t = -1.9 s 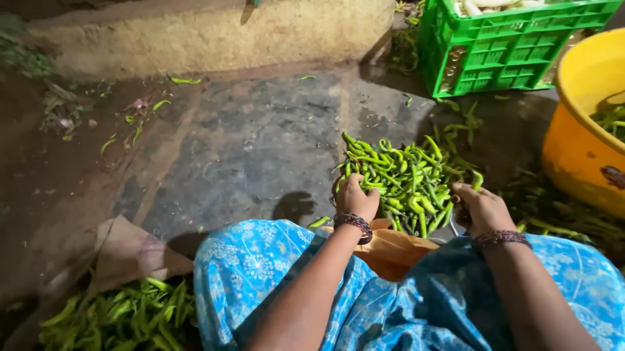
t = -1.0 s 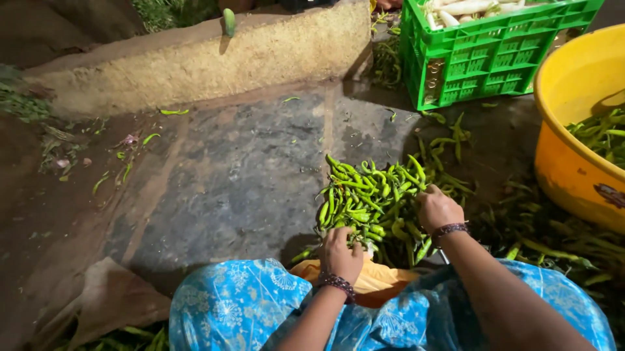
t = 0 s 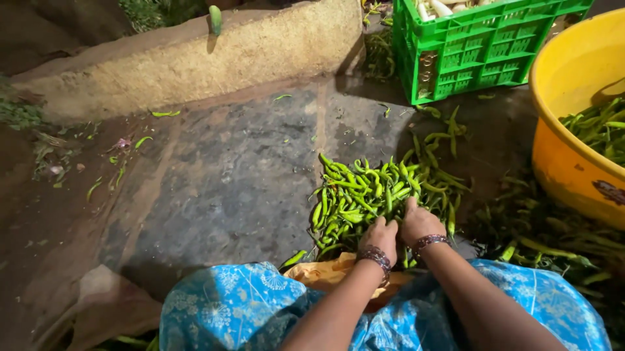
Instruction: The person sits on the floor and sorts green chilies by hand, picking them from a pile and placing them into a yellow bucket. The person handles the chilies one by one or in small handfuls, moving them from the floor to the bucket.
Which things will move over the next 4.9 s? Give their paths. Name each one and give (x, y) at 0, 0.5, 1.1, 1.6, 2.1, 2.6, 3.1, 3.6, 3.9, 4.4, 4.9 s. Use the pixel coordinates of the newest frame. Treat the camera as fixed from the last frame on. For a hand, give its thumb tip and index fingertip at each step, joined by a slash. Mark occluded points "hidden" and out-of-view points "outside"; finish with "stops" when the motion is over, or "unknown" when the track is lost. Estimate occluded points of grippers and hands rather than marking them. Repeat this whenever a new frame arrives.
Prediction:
handful of green chilies: (405, 208) (440, 182) (398, 214) (413, 202) (397, 207) (373, 219) (419, 184) hidden hidden hidden hidden
small bunch of green chilies: hidden (372, 214) (345, 219) (360, 227) (377, 227) (366, 222) hidden hidden hidden hidden hidden
left hand: (389, 238)/(391, 229) (361, 215)/(361, 203) (343, 203)/(347, 204) (374, 242)/(378, 242) (374, 237)/(370, 233) (354, 199)/(371, 200) (345, 187)/(361, 192) (312, 240)/(308, 240) (311, 248)/(298, 236) (330, 264)/(319, 249) (343, 258)/(345, 249)
right hand: (401, 219)/(412, 206) (441, 194)/(434, 187) (399, 226)/(410, 214) (419, 204)/(423, 190) (395, 213)/(394, 198) (381, 202)/(378, 195) (426, 171)/(420, 165) unknown

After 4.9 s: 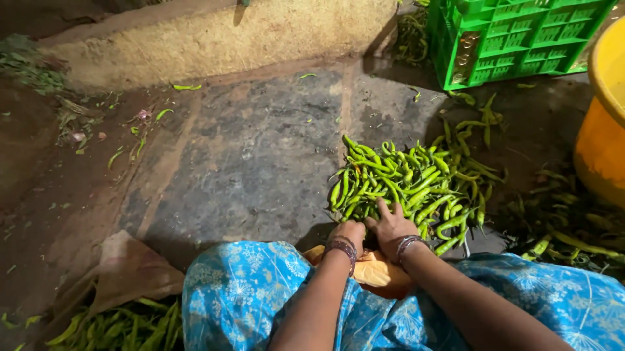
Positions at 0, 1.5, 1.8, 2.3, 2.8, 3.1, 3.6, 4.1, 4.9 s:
handful of green chilies: hidden hidden hidden hidden hidden (457, 200) (425, 203) (438, 176) (430, 172)
small bunch of green chilies: hidden hidden hidden hidden hidden hidden (376, 218) (363, 224) (388, 198)
left hand: (357, 245)/(359, 236) (378, 250)/(369, 242) (346, 266)/(339, 258) (377, 237)/(380, 228) (382, 233)/(383, 225) (397, 257)/(403, 256) (390, 217)/(387, 222) (346, 198)/(356, 206) (383, 201)/(387, 193)
right hand: (382, 237)/(364, 218) (424, 217)/(424, 211) (423, 215)/(426, 219) (497, 191)/(519, 188) (409, 216)/(420, 213) (451, 195)/(455, 194) (420, 218)/(433, 214) (442, 195)/(445, 180) (426, 182)/(424, 170)

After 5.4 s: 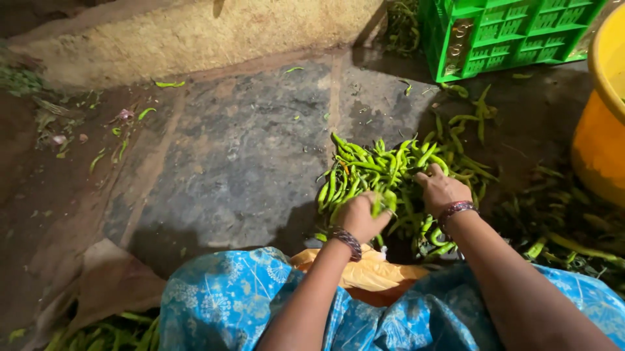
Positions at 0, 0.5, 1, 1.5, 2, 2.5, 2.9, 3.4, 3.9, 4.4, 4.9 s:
handful of green chilies: (432, 168) (481, 156) (404, 200) (417, 190) (437, 175) (386, 201) (392, 189) (488, 152) outside stops
small bunch of green chilies: (381, 203) (356, 214) (362, 208) (359, 220) (362, 213) (374, 205) hidden hidden hidden hidden hidden
left hand: (389, 214)/(386, 204) (343, 194)/(358, 185) (370, 219)/(365, 204) (368, 233)/(372, 229) (369, 202)/(367, 195) (363, 190)/(379, 185) (370, 184)/(375, 172) (342, 168)/(343, 159) (382, 241)/(380, 235) (396, 242)/(386, 228) (394, 238)/(391, 227)
right hand: (431, 191)/(416, 180) (499, 136)/(497, 139) (388, 204)/(405, 202) (404, 202)/(411, 193) (428, 186)/(424, 176) (377, 214)/(387, 192) (384, 214)/(385, 188) (555, 124)/(558, 121) (431, 209)/(431, 198) (421, 221)/(420, 213) (452, 221)/(459, 209)

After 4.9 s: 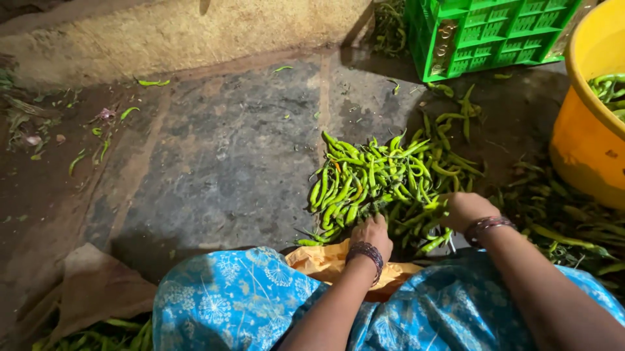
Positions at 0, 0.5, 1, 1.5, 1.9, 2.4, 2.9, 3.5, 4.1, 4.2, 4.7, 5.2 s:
handful of green chilies: (436, 207) (415, 216) (405, 206) (451, 173) (422, 222) (438, 205) (445, 197) (446, 202) (471, 179) (477, 176) (470, 180) (469, 182)
small bunch of green chilies: hidden (372, 213) (359, 207) (375, 215) (370, 199) (356, 214) (370, 204) (357, 208) hidden hidden hidden (328, 210)
left hand: (382, 234)/(379, 223) (369, 204)/(368, 202) (353, 197)/(360, 186) (376, 215)/(376, 198) (370, 201)/(370, 197) (357, 204)/(358, 200) (377, 214)/(365, 214) (365, 200)/(364, 204) (313, 220)/(307, 217) (318, 230)/(311, 224) (323, 236)/(314, 231) (334, 225)/(326, 220)
right hand: (437, 216)/(443, 204) (421, 220)/(411, 216) (420, 213)/(415, 198) (451, 176)/(440, 179) (430, 241)/(421, 218) (449, 225)/(450, 207) (452, 202)/(461, 198) (452, 203)/(458, 205) (462, 184)/(477, 191) (468, 172)/(469, 180) (462, 192)/(487, 188) (460, 190)/(486, 190)

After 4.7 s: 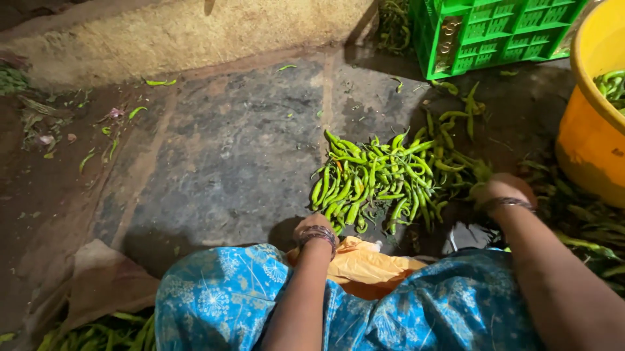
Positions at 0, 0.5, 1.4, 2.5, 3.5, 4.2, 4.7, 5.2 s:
handful of green chilies: (480, 180) (479, 183) (440, 178) (440, 180) (588, 139) hidden hidden hidden
small bunch of green chilies: hidden (335, 210) (368, 200) (369, 212) hidden hidden hidden hidden
left hand: (329, 235)/(321, 230) (340, 225)/(333, 220) (383, 202)/(376, 199) (357, 182)/(370, 187) (338, 160)/(359, 153) (326, 171)/(335, 174) (338, 177)/(338, 180) (323, 175)/(326, 180)
right hand: (472, 193)/(498, 189) (470, 190)/(497, 191) (415, 192)/(421, 187) (426, 173)/(419, 174) (561, 115)/(570, 122) unknown

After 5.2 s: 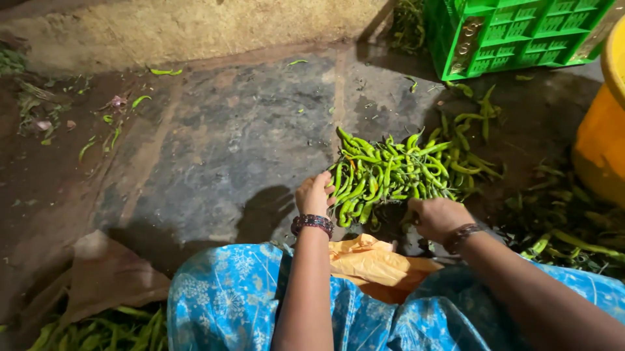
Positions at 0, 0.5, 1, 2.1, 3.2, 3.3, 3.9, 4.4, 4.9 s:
small bunch of green chilies: hidden hidden hidden (379, 192) hidden hidden (367, 213) (374, 180) (378, 183)
left hand: (325, 173)/(327, 178) (377, 191)/(374, 190) (392, 216)/(392, 212) (395, 195)/(393, 197) (397, 209)/(397, 210) (396, 207)/(396, 210) (377, 208)/(383, 205) (384, 189)/(375, 158) (372, 199)/(372, 177)
right hand: (421, 218)/(417, 212) (512, 195)/(543, 181) (420, 212)/(432, 210) (448, 206)/(444, 198) (441, 208)/(449, 206) (440, 207)/(451, 204) (449, 195)/(443, 187) (423, 190)/(411, 150) (423, 192)/(420, 158)

